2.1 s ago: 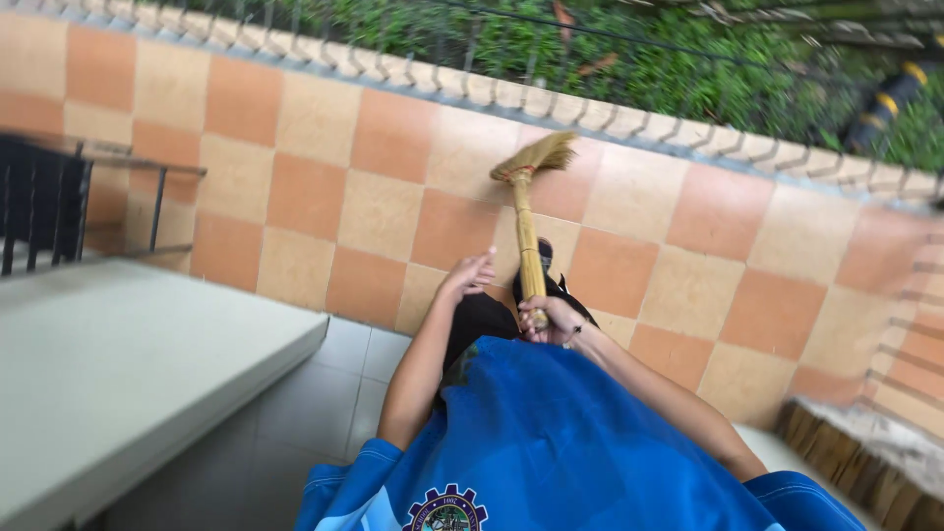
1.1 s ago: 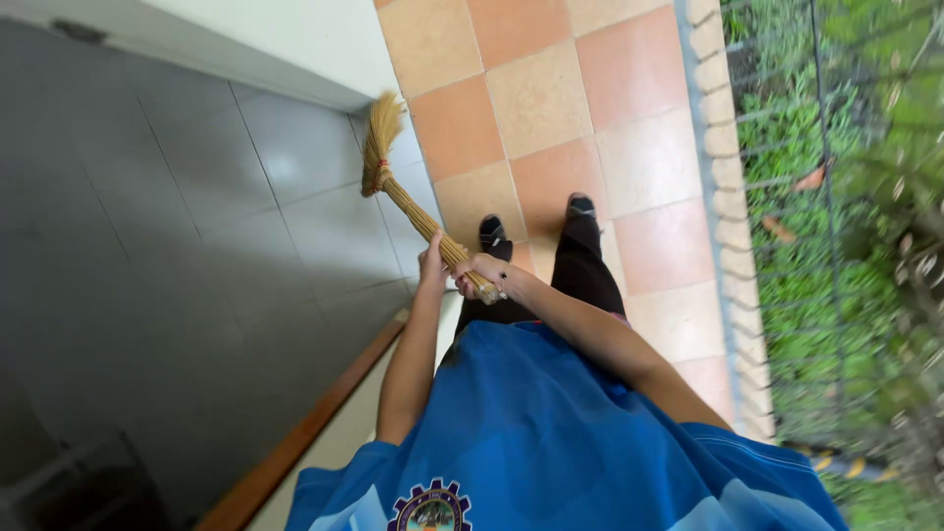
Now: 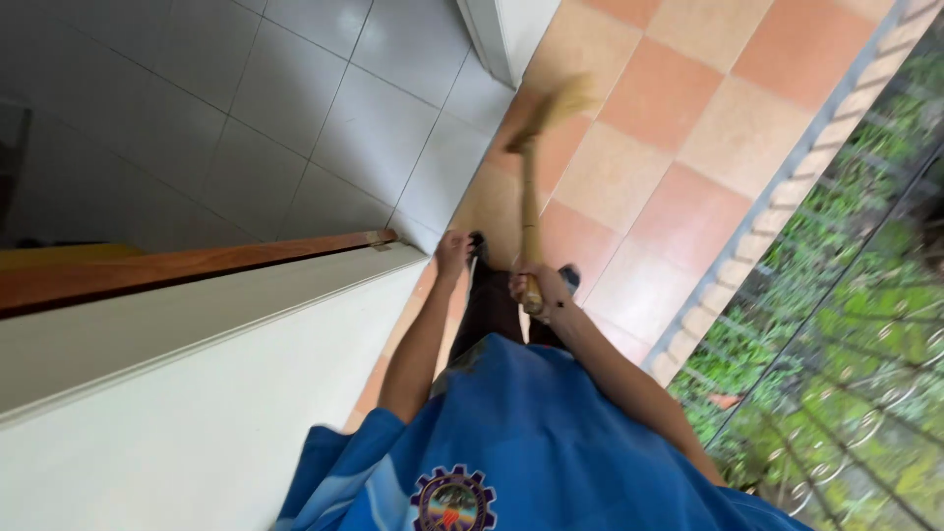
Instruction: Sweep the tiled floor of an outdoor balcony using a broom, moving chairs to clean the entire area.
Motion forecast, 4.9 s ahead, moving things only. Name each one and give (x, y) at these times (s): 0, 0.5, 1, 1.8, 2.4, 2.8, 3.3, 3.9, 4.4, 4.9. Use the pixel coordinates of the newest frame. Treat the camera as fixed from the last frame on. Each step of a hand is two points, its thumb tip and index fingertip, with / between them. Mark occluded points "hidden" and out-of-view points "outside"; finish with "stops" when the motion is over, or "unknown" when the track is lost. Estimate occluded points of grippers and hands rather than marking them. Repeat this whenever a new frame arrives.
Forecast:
straw broom: (528, 184) (506, 222) (701, 225) (550, 154) (580, 73) (564, 131) (706, 185) (663, 167) (685, 95) (617, 132)
left hand: (468, 232)/(468, 232) (418, 246)/(423, 244) (465, 225)/(471, 225) (461, 135)/(468, 142) (484, 119)/(489, 127) (475, 102)/(479, 104) (496, 119)/(498, 127) (535, 113)/(539, 118) (539, 134)/(544, 138) (521, 157)/(525, 160)
right hand: (521, 270)/(528, 272) (560, 251)/(557, 257) (671, 304)/(672, 306) (557, 219)/(551, 224) (554, 190)/(558, 180) (553, 206)/(555, 213) (620, 238)/(630, 247) (655, 246)/(652, 248) (684, 213)/(682, 207) (637, 189)/(637, 194)

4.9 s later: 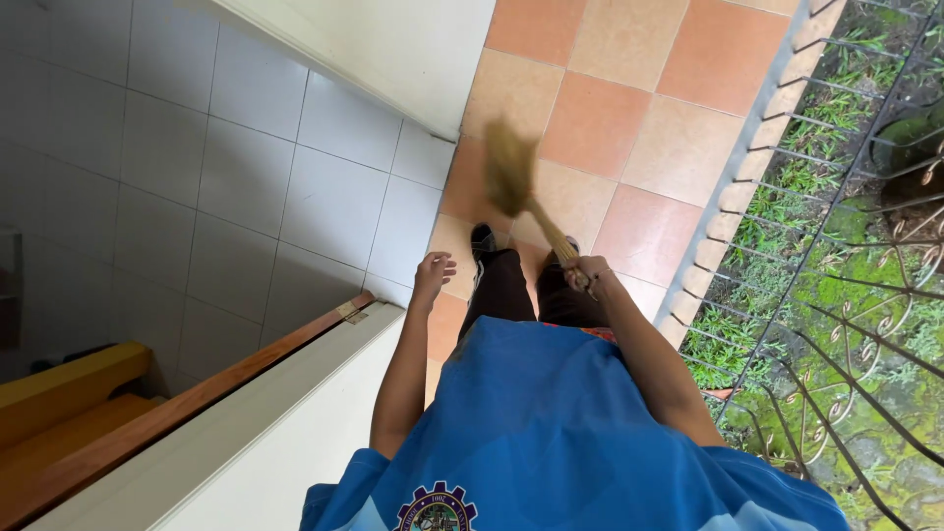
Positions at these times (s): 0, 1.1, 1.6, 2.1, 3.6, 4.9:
straw broom: (534, 211) (686, 203) (486, 125) (566, 119) (550, 100) (484, 52)
left hand: (445, 257)/(451, 256) (448, 243)/(455, 241) (463, 179)/(469, 181) (440, 141)/(446, 144) (488, 122)/(493, 128) (514, 112)/(509, 121)
right hand: (562, 261)/(563, 266) (661, 274)/(663, 275) (542, 230)/(538, 219) (551, 202)/(557, 201) (568, 215)/(571, 209) (500, 174)/(510, 160)

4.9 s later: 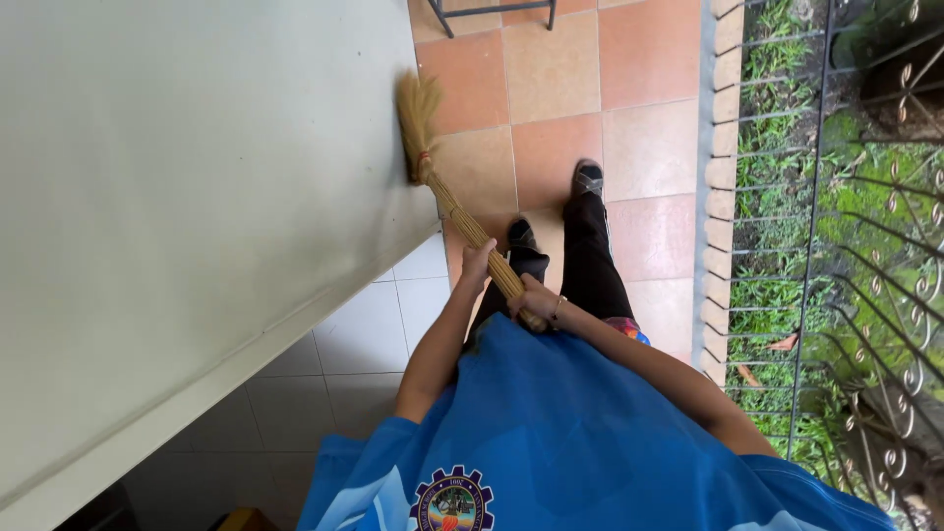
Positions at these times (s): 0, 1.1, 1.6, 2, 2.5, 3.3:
straw broom: (447, 202) (707, 105) (522, 122) (567, 133) (707, 47) outside
black metal chair with lattice back: (494, 10) (494, 10) (494, 10) (494, 10) (494, 10) outside
left hand: (495, 237)/(494, 242) (532, 199)/(535, 204) (534, 178)/(538, 183) (522, 183)/(533, 189) (554, 106)/(562, 113) outside
right hand: (511, 307)/(513, 287) (687, 182)/(706, 174) (584, 206)/(586, 188) (616, 190)/(622, 181) (697, 159)/(720, 131) (693, 34)/(718, 17)

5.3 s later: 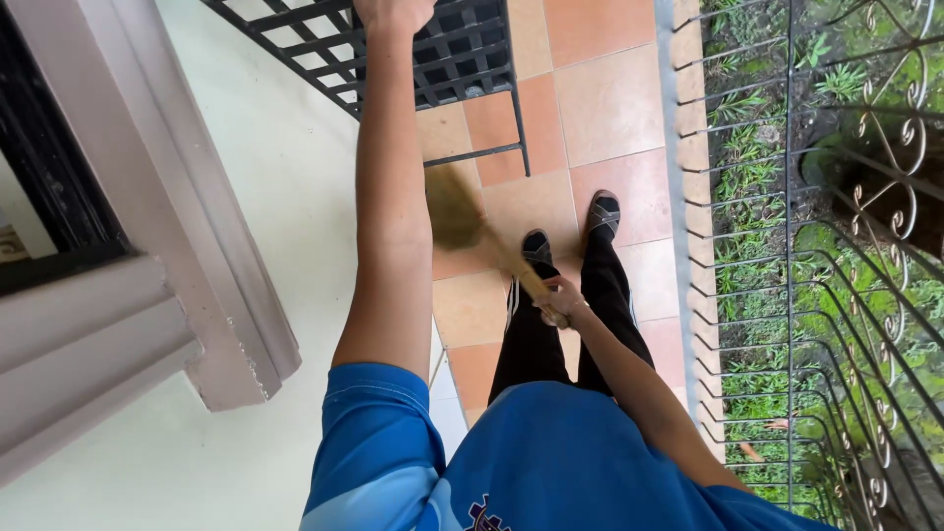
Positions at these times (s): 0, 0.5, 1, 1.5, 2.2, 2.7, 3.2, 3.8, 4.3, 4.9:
straw broom: (494, 245) (665, 156) (556, 171) (651, 197) (580, 233) (694, 188) (656, 180) (662, 201) (582, 155) (543, 15)
black metal chair with lattice back: hidden hidden hidden (413, 118) (429, 193) (430, 196) (427, 188) (430, 186) (438, 185) (427, 182)
right hand: (535, 304)/(540, 287) (625, 267)/(651, 247) (584, 296)/(605, 271) (633, 262)/(661, 251) (607, 317)/(626, 297) (686, 309)/(710, 296) (655, 285)/(682, 269) (640, 301)/(669, 279) (658, 221)/(660, 198) (668, 136)/(668, 93)

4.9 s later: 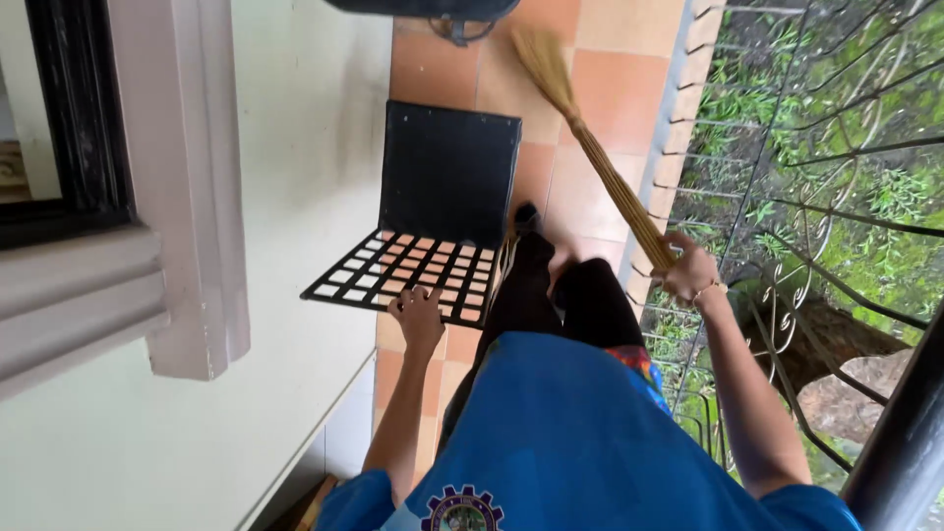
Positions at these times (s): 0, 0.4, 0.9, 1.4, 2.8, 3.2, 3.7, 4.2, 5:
straw broom: (588, 143) (502, 90) (500, 97) (704, 48) outside outside outside outside outside
black metal chair with lattice back: (438, 218) (440, 221) (438, 226) (440, 219) (449, 192) stops
left hand: (430, 316)/(436, 297) (431, 322)/(435, 298) (430, 347)/(442, 316) (431, 339)/(444, 313) (536, 74)/(533, 80) (583, 5)/(579, 4) outside (533, 1)/(522, 3) outside
right hand: (649, 277)/(661, 243) (612, 174)/(599, 136) (580, 109)/(571, 124) (702, 143)/(722, 126) (651, 61)/(657, 42) (689, 13)/(692, 7) outside outside (732, 65)/(733, 52)

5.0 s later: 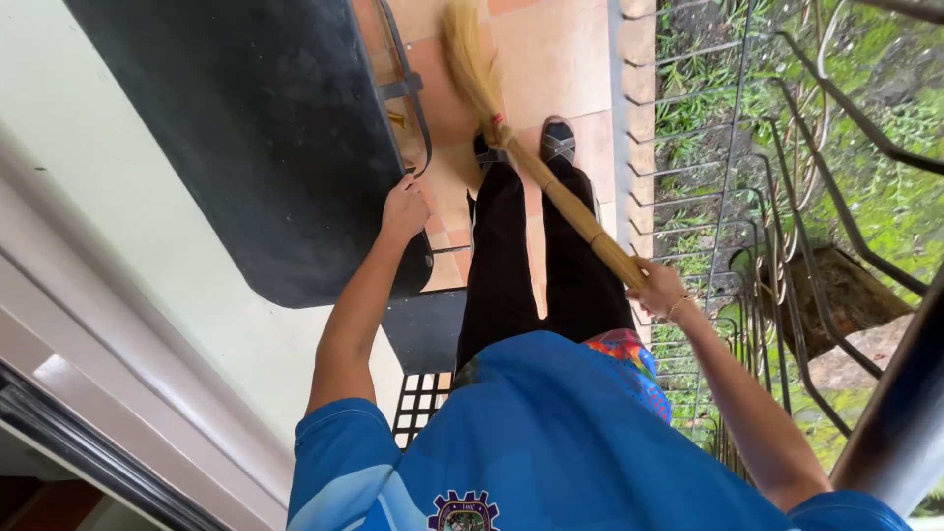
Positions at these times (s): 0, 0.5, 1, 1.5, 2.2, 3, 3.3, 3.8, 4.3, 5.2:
straw broom: (524, 155) (525, 146) (540, 106) (537, 85) (560, 44) outside outside outside outside outside
left hand: (430, 214)/(418, 214) (441, 206)/(436, 206) (445, 200)/(439, 201) (437, 208)/(431, 208) (446, 201)/(444, 189) (382, 111)/(384, 97) (375, 94)/(378, 86) (436, 31)/(457, 42) (488, 17)/(494, 28) (405, 23)/(428, 20)
right hand: (629, 293)/(632, 258) (617, 273)/(617, 238) (616, 223)/(616, 189) (623, 201)/(619, 170) (602, 147)/(608, 141) (438, 58)/(442, 67) (531, 37)/(531, 45) (481, 68)/(506, 35) (531, 52)/(522, 32) (431, 25)/(421, 18)

